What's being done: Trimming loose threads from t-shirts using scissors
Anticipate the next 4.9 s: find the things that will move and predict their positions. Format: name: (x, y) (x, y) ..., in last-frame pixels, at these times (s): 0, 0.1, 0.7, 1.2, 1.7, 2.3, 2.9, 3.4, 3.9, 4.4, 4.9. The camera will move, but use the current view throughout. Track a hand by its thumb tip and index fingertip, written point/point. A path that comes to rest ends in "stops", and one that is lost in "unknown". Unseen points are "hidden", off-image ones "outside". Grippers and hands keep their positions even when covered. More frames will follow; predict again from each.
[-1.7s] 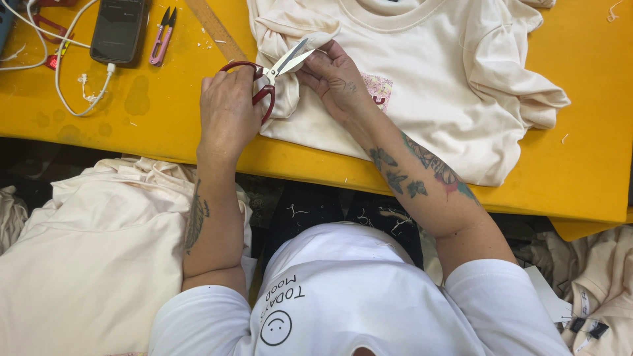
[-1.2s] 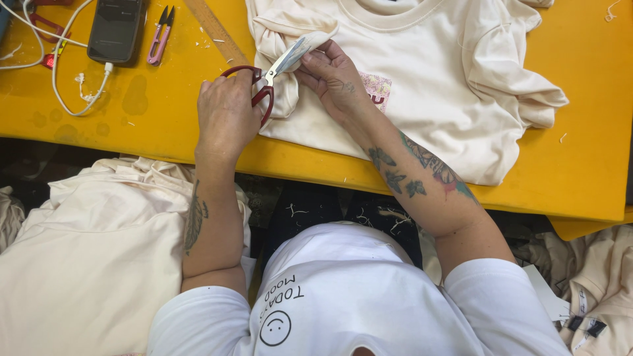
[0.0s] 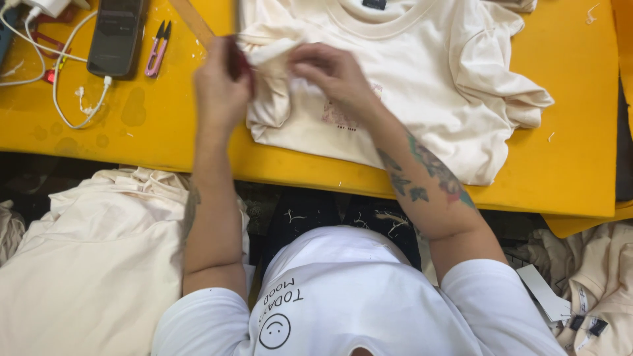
red-handled scissors: (238, 51) (199, 40) (288, 73) stops
pink thread snips: (158, 48) (158, 48) (158, 48) (158, 48) (158, 48) (158, 48) (158, 48) (163, 47) outside outside outside
cream FUBU t-shirt: (386, 84) (376, 90) (364, 86) (362, 83) (372, 78) (373, 82) (356, 75) (353, 80) (356, 82) stops
left hand: (243, 68)/(240, 49) (206, 55)/(197, 43) (293, 21)/(290, 4) outside outside outside outside (160, 54)/(155, 48) outside (292, 6)/outside (292, 6)/outside
right hand: (293, 70)/(286, 60) (341, 43)/(337, 31) (443, 1)/outside (445, 2)/outside outside outside outside outside outside outside outside

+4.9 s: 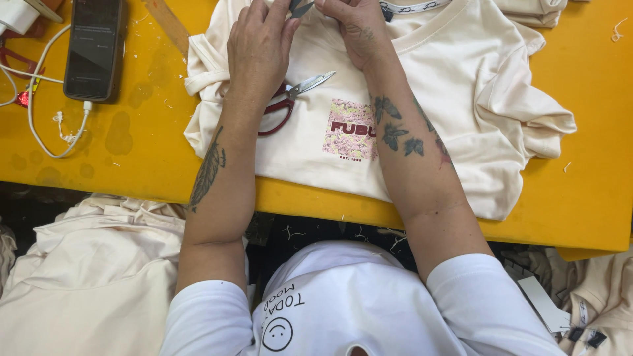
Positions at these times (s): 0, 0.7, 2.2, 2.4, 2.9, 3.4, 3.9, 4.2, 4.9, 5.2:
pink thread snips: (295, 12) (295, 10) (287, 3) (285, 3) (298, 9) (294, 12) (306, 20) (311, 22) (300, 7) (299, 6)
left hand: (295, 22)/outside (296, 23)/outside (289, 8)/outside (287, 9)/outside (312, 9)/(303, 3) (304, 15)/(291, 1) (290, 28)/(302, 6) (301, 31)/(308, 15) (301, 16)/outside (302, 11)/outside
right hand: (315, 3)/outside (313, 1)/outside (314, 1)/outside outside (313, 2)/outside outside outside/(329, 2) outside (319, 1)/outside (318, 3)/outside

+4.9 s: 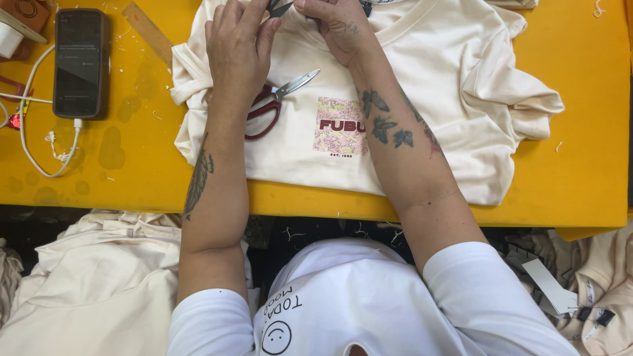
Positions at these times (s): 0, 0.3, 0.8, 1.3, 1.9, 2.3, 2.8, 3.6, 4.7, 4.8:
pink thread snips: (274, 11) (273, 10) (269, 3) (274, 8) (265, 7) (264, 16) (260, 16) (256, 17) (252, 17) (251, 16)
left hand: (277, 19)/outside (277, 14)/outside (271, 8)/outside (277, 14)/outside (282, 10)/outside (281, 16)/(273, 8) (280, 15)/(270, 2) (264, 16)/(259, 18) (272, 14)/(273, 13) (270, 11)/(272, 14)
right hand: (294, 3)/outside (293, 5)/outside (292, 8)/outside (294, 10)/(302, 2) (290, 13)/(296, 6) (283, 10)/(292, 1) (284, 13)/(304, 15) (275, 18)/(281, 10) unknown

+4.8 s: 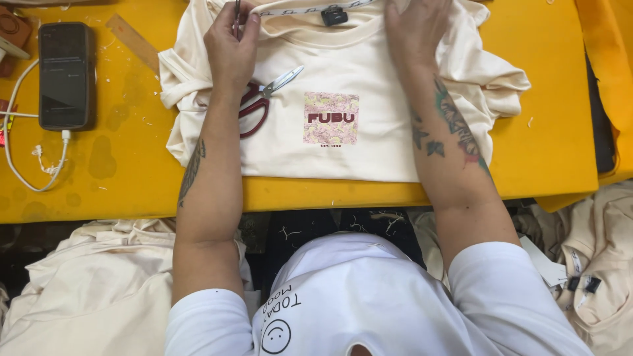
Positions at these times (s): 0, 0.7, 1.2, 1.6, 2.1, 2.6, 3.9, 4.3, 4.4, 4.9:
pink thread snips: (237, 19) (216, 11) (238, 37) (208, 32) (211, 3) (139, 3) (126, 8) (105, 21) (101, 22) (97, 24)
left hand: (255, 13)/(257, 16) (233, 12)/(234, 13) (251, 38)/(254, 50) (217, 32)/(204, 55) (210, 12)/(213, 0) (148, 18)/(156, 4) (161, 9)/outside (144, 16)/outside (141, 18)/outside (138, 21)/outside
right hand: (405, 1)/outside (422, 23)/(421, 43) (399, 92)/(397, 104) (469, 22)/(493, 10) (502, 8)/(500, 7) (504, 21)/(509, 13) (481, 50)/(497, 46) (498, 45)/(515, 33) (500, 42)/(517, 32) (517, 30)/(534, 15)

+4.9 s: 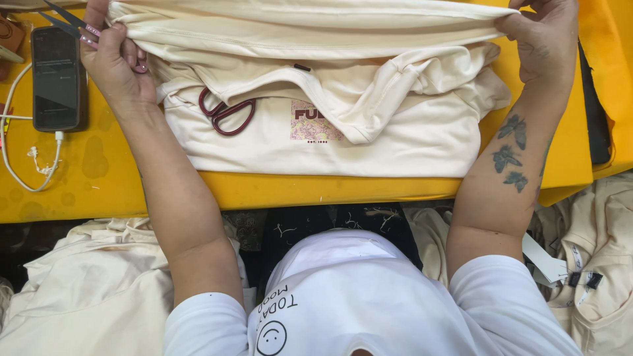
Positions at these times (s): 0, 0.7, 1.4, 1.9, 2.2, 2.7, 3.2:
red-handled scissors: (229, 109) (229, 109) (229, 109) (232, 133) (241, 146) (247, 73) (267, 94)
pink thread snips: (82, 31) (133, 110) (131, 133) stops
cream FUBU t-shirt: (324, 87) (325, 107) (322, 107) (327, 102) (330, 100) (326, 107) (324, 107)
left hand: (123, 26)/outside (157, 111)/(142, 90) (217, 122)/(207, 106) (213, 156)/(207, 137) (215, 182)/(215, 166) (275, 87)/(264, 81) (279, 110)/(281, 97)
right hand: (502, 24)/(519, 8) (513, 36)/(529, 14) (373, 121)/(362, 107) (402, 57)/(384, 53) (399, 57)/(398, 46) (412, 73)/(405, 67) (339, 97)/(343, 84)

